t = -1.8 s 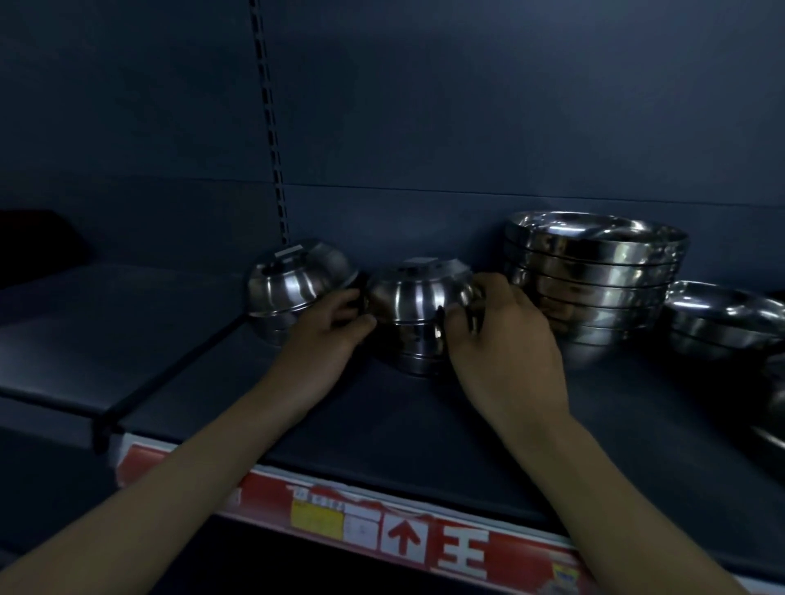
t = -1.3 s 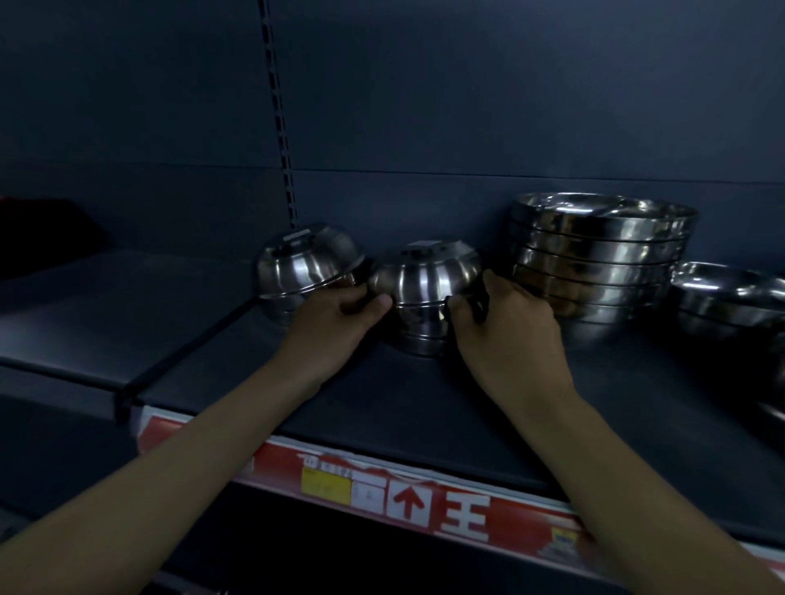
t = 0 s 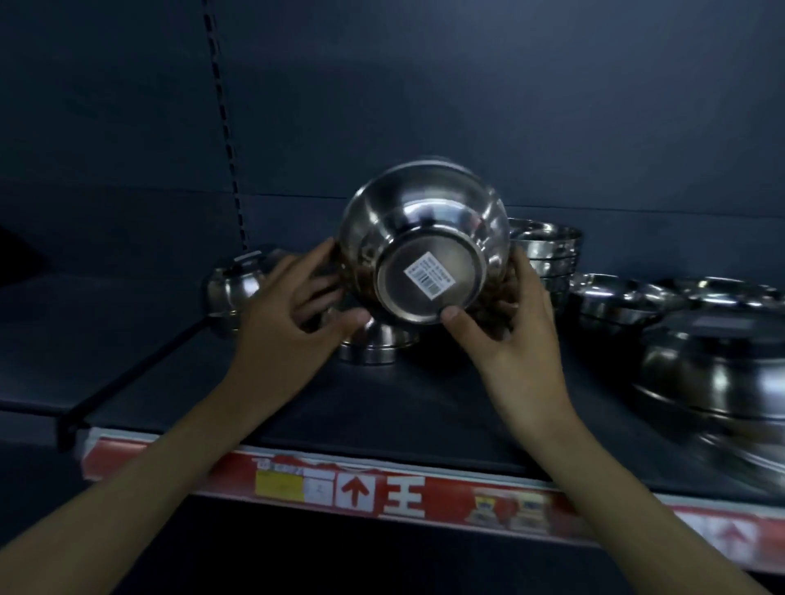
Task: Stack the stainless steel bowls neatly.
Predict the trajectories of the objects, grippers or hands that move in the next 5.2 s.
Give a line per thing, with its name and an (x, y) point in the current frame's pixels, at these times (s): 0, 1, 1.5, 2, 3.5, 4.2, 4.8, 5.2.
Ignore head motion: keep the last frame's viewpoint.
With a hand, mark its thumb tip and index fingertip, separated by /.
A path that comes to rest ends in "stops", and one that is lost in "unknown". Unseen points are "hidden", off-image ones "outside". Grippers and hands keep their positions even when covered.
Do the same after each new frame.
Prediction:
stainless steel bowl: (424, 242) (493, 363) (500, 378) (496, 354) (515, 217) (515, 224) stops
left hand: (375, 312)/(337, 235) (444, 435)/(434, 296) (459, 448)/(442, 302) (448, 413)/(419, 291) (492, 228)/(476, 206) (497, 226)/(483, 231) (365, 297)/(359, 280) (368, 313)/(359, 310)
right hand: (441, 309)/(505, 237) (604, 337)/(550, 308) (593, 361)/(547, 322) (614, 356)/(575, 295) (573, 225)/(569, 221) (569, 228)/(572, 221) (428, 310)/(427, 287) (438, 320)/(437, 312)

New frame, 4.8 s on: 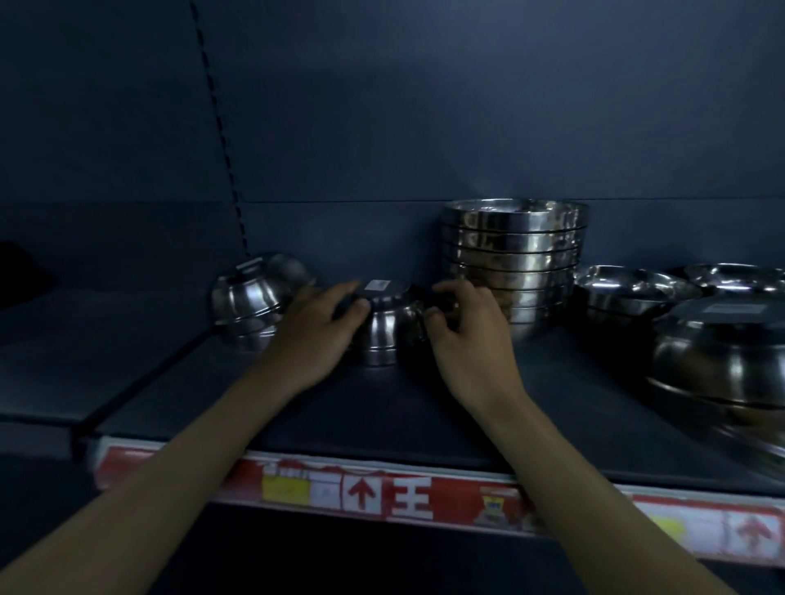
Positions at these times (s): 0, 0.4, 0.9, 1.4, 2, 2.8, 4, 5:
stainless steel bowl: (386, 323) (388, 335) (376, 353) (368, 340) (362, 286) (368, 332) (391, 256) (515, 192)
left hand: (369, 299)/(362, 282) (371, 314)/(363, 312) (316, 313)/(328, 333) (318, 317)/(326, 315) (315, 337)/(290, 274) (303, 362)/(312, 287) (338, 291)/(306, 217) (478, 193)/(457, 170)
right hand: (431, 309)/(430, 286) (443, 319)/(441, 311) (438, 315)/(442, 355) (423, 316)/(432, 340) (417, 334)/(448, 256) (445, 350)/(431, 294) (448, 275)/(480, 218) (562, 204)/(604, 167)

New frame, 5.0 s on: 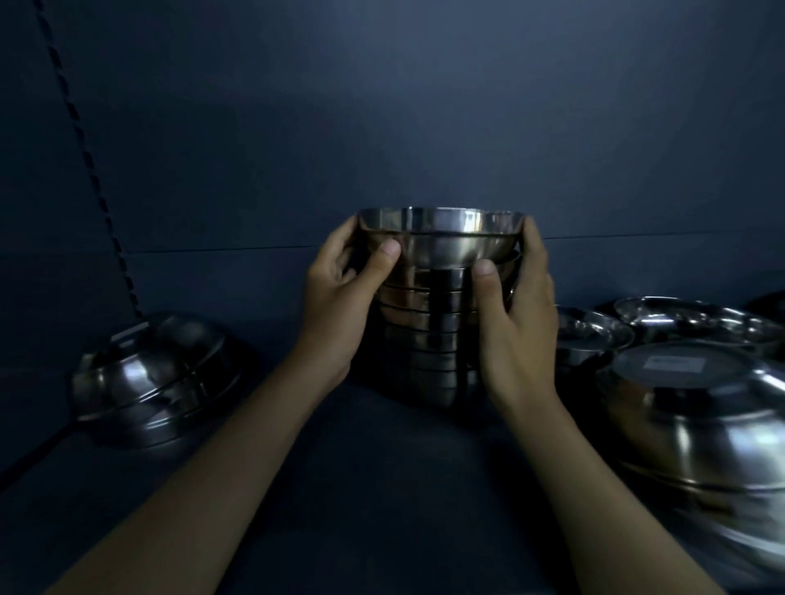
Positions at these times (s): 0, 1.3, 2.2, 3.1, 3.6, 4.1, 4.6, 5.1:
stainless steel bowl: (440, 238) (432, 253) stops
stainless steel bowl: (150, 366) (150, 366) (153, 361) (162, 356) (171, 341) (251, 350) (276, 373) (285, 416)
left hand: (398, 245)/(375, 217) (247, 278)/(242, 242) (65, 365)/(62, 359) (93, 361)/(114, 360) (109, 375)/(100, 338) (187, 408)/(164, 355) (206, 437)/(168, 355) (207, 460)/(187, 403)
right hand: (488, 258)/(528, 214) (505, 286)/(538, 251) (218, 374)/(228, 349) (211, 362)/(217, 346) (220, 334)/(247, 329) (297, 405)/(337, 339) (343, 431)/(369, 323) (377, 420)/(363, 355)

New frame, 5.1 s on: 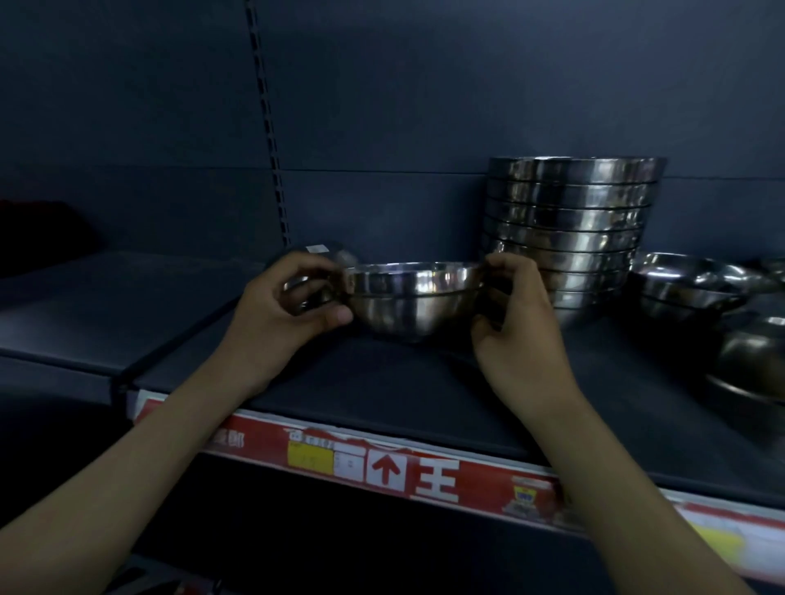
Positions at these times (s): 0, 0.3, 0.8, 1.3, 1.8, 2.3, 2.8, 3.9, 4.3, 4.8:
stainless steel bowl: (411, 301) (414, 306) (407, 304) (410, 219) (534, 64) (582, 115) (582, 144) (573, 147) stops
left hand: (352, 320)/(340, 276) (358, 332)/(343, 291) (356, 329)/(352, 264) (357, 237)/(349, 195) (472, 65)/(469, 67) (531, 94)/(527, 95) (531, 146)/(537, 134) (499, 178)/(471, 140) (320, 236)/(307, 207) (289, 261)/(296, 245)
right hand: (483, 323)/(481, 262) (488, 322)/(484, 273) (449, 316)/(465, 264) (449, 242)/(501, 183) (598, 53)/(671, 9) (637, 112)/(709, 76) (637, 145)/(690, 123) (628, 176)/(688, 139) (474, 235)/(470, 200) (388, 286)/(394, 264)

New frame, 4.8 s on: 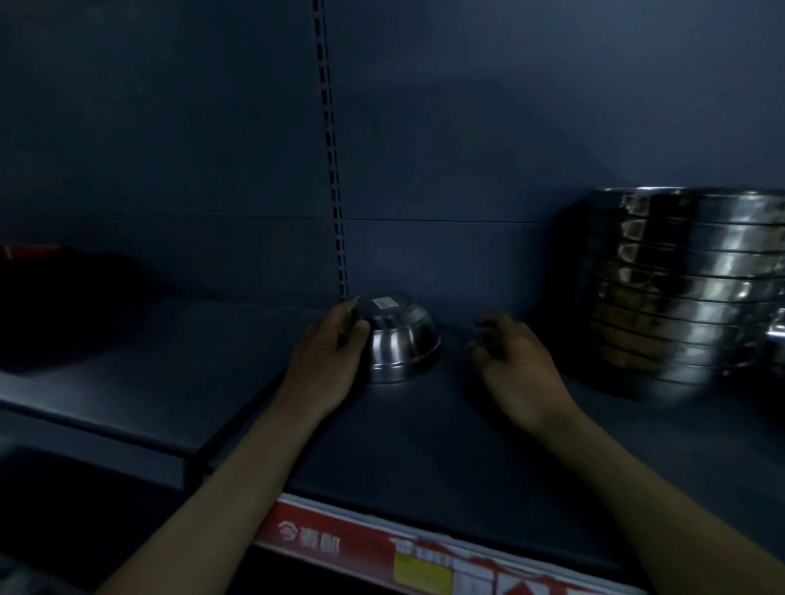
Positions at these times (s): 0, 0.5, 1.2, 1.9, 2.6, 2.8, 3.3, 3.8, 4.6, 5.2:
stainless steel bowl: (392, 337) (420, 349) (429, 336) (438, 291) (445, 339) (447, 343) (456, 280) (685, 86) (716, 174) (711, 175)
left hand: (363, 319)/(367, 301) (377, 319)/(376, 301) (388, 324)/(377, 326) (387, 337)/(371, 283) (412, 370)/(389, 295) (425, 379)/(391, 299) (427, 321)/(378, 243) (635, 102)/(567, 66) (691, 187)/(620, 158) outside
right hand: (470, 346)/(472, 321) (478, 339)/(484, 323) (479, 332)/(475, 325) (473, 333)/(511, 273) (516, 338)/(508, 315) (509, 339)/(504, 322) (506, 288)/(520, 246) outside outside outside

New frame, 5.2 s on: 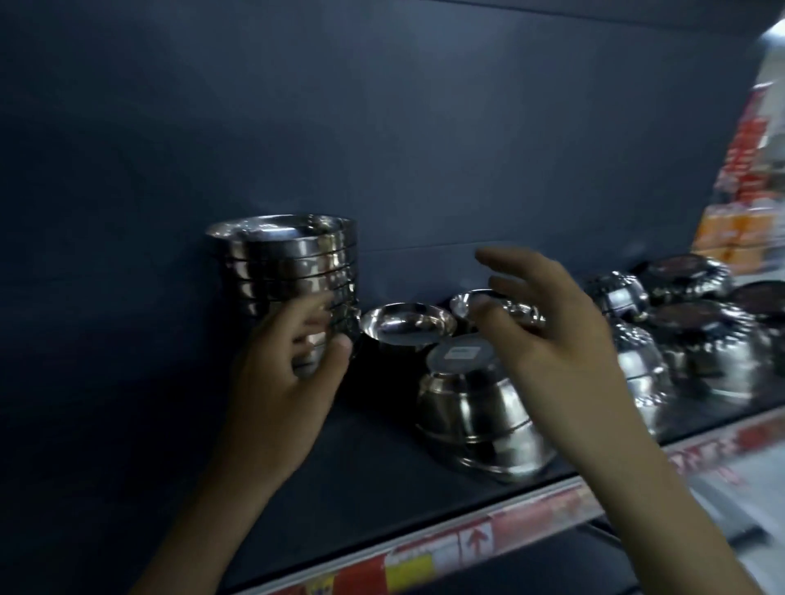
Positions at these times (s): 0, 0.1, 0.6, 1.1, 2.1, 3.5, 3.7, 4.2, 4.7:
stainless steel bowl: (475, 388) (475, 388) (484, 390) (490, 381) (300, 431) (271, 442) (243, 378) (251, 155) (270, 207)
left hand: (345, 341)/(343, 293) (398, 368)/(387, 331) (422, 385)/(437, 394) (429, 377)/(448, 392) (262, 518)/(208, 404) (230, 588)/(190, 397) (188, 546)/(155, 339) (194, 175)/(163, 114) (234, 223)/(221, 193)
right hand: (478, 303)/(471, 253) (542, 336)/(531, 295) (537, 401)/(548, 372) (545, 401)/(550, 371) (357, 490)/(369, 375) (339, 576)/(342, 374) (318, 542)/(334, 315) (306, 176)/(355, 109) (309, 215)/(354, 174)

